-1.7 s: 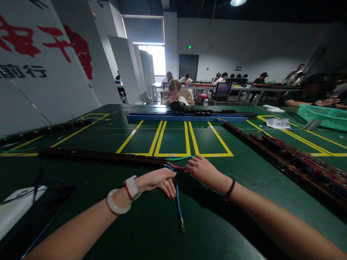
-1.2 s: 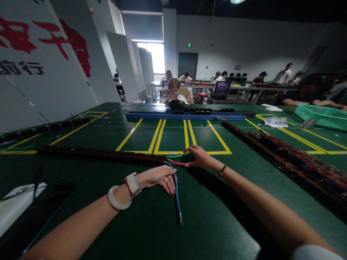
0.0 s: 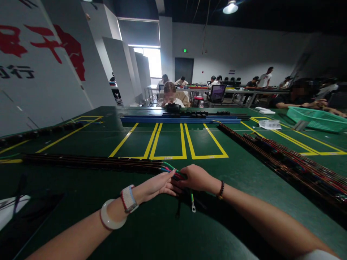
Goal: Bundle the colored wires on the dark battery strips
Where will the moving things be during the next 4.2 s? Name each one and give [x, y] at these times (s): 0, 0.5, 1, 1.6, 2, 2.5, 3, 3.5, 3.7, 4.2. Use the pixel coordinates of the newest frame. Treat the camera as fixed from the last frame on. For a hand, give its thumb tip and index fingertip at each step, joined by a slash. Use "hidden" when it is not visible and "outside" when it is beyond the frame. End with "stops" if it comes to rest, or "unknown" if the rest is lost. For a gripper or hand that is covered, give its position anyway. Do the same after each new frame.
left hand: [178, 171]/[183, 182] [179, 172]/[184, 173] [177, 172]/[179, 172] [177, 171]/[182, 175] [174, 170]/[177, 173] [176, 172]/[177, 181] [176, 173]/[181, 179] [176, 171]/[180, 176] [178, 173]/[178, 178] [177, 176]/[177, 177]
right hand: [178, 183]/[185, 182] [182, 179]/[181, 179] [178, 183]/[176, 176] [187, 193]/[182, 194] [188, 156]/[185, 158] [190, 149]/[189, 155] [187, 182]/[191, 182] [183, 174]/[177, 174] [179, 156]/[178, 163] [148, 153]/[153, 152]

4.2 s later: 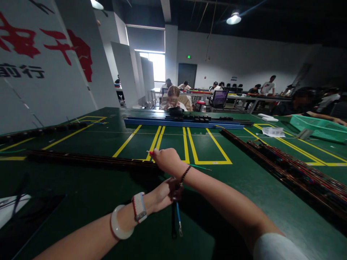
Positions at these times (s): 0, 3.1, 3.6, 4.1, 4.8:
dark battery strip with colored wires: [103, 161] [103, 165] [97, 164] [98, 162] [96, 159]
left hand: [180, 181]/[180, 182] [171, 168]/[182, 182] unknown

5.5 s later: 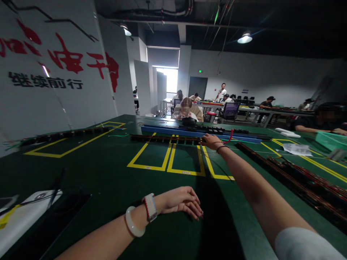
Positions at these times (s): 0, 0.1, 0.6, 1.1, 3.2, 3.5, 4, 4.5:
dark battery strip with colored wires: hidden hidden hidden hidden [261, 169] [174, 166] [142, 168] [143, 170]
left hand: [199, 200]/[198, 201] [198, 199]/[198, 200] [198, 200]/[199, 200] [199, 198]/[199, 200] [197, 203]/[199, 205] [194, 219]/[198, 226] unknown
right hand: [199, 143]/[203, 140] [198, 144]/[202, 141] [195, 145]/[195, 141] [252, 170]/[251, 159] [238, 166]/[235, 153] [151, 164]/[154, 156] [121, 170]/[129, 164] [185, 167]/[186, 163]

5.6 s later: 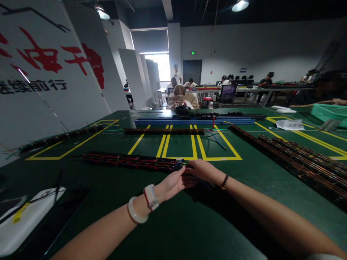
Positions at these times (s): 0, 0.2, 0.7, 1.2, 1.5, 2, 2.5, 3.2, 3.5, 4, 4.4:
right hand: [186, 169]/[189, 171] [187, 168]/[192, 173] [190, 171]/[197, 174] [192, 171]/[194, 174] [192, 171]/[192, 173] [188, 172]/[192, 176] [198, 165]/[198, 167] [197, 161]/[192, 157] [193, 180]/[184, 175] [184, 156]/[186, 161] [169, 152]/[172, 154]

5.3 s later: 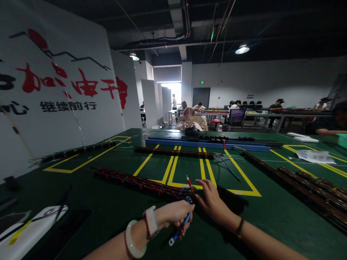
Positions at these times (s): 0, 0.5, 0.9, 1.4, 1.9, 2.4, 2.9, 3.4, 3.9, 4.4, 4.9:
dark battery strip with colored wires: [140, 184] [143, 185] [141, 183] [155, 185] [146, 184] [140, 182] stops
left hand: [197, 202]/[192, 220] [196, 204]/[194, 229] [194, 198]/[198, 215] [192, 195]/[202, 208] [193, 194]/[204, 210] [195, 193]/[206, 208] [197, 194]/[208, 202] [199, 197]/[205, 205] [199, 199]/[204, 205] [199, 198]/[203, 206] [197, 200]/[197, 211]
right hand: [198, 196]/[196, 182] [201, 199]/[200, 194] [202, 187]/[201, 180] [194, 186]/[191, 193] [203, 203]/[198, 186] [200, 211]/[209, 208] [199, 205]/[206, 208] [201, 220]/[200, 217] [201, 211]/[205, 212] [208, 196]/[211, 198] [202, 179]/[205, 178]

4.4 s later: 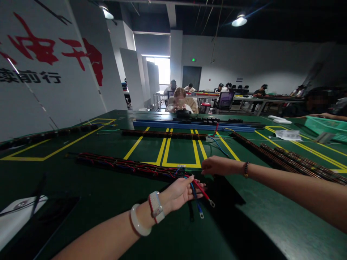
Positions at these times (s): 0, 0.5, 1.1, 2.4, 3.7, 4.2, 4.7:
left hand: [195, 176]/[199, 182] [192, 177]/[194, 187] [191, 175]/[195, 182] [192, 181]/[197, 185] [195, 182]/[191, 198] [193, 189]/[194, 200] [198, 188]/[193, 198]
right hand: [203, 174]/[205, 174] [196, 159]/[198, 158] [201, 186]/[193, 176] [173, 157]/[176, 159] [203, 162]/[198, 164] [185, 154]/[182, 156] [191, 174]/[197, 171]

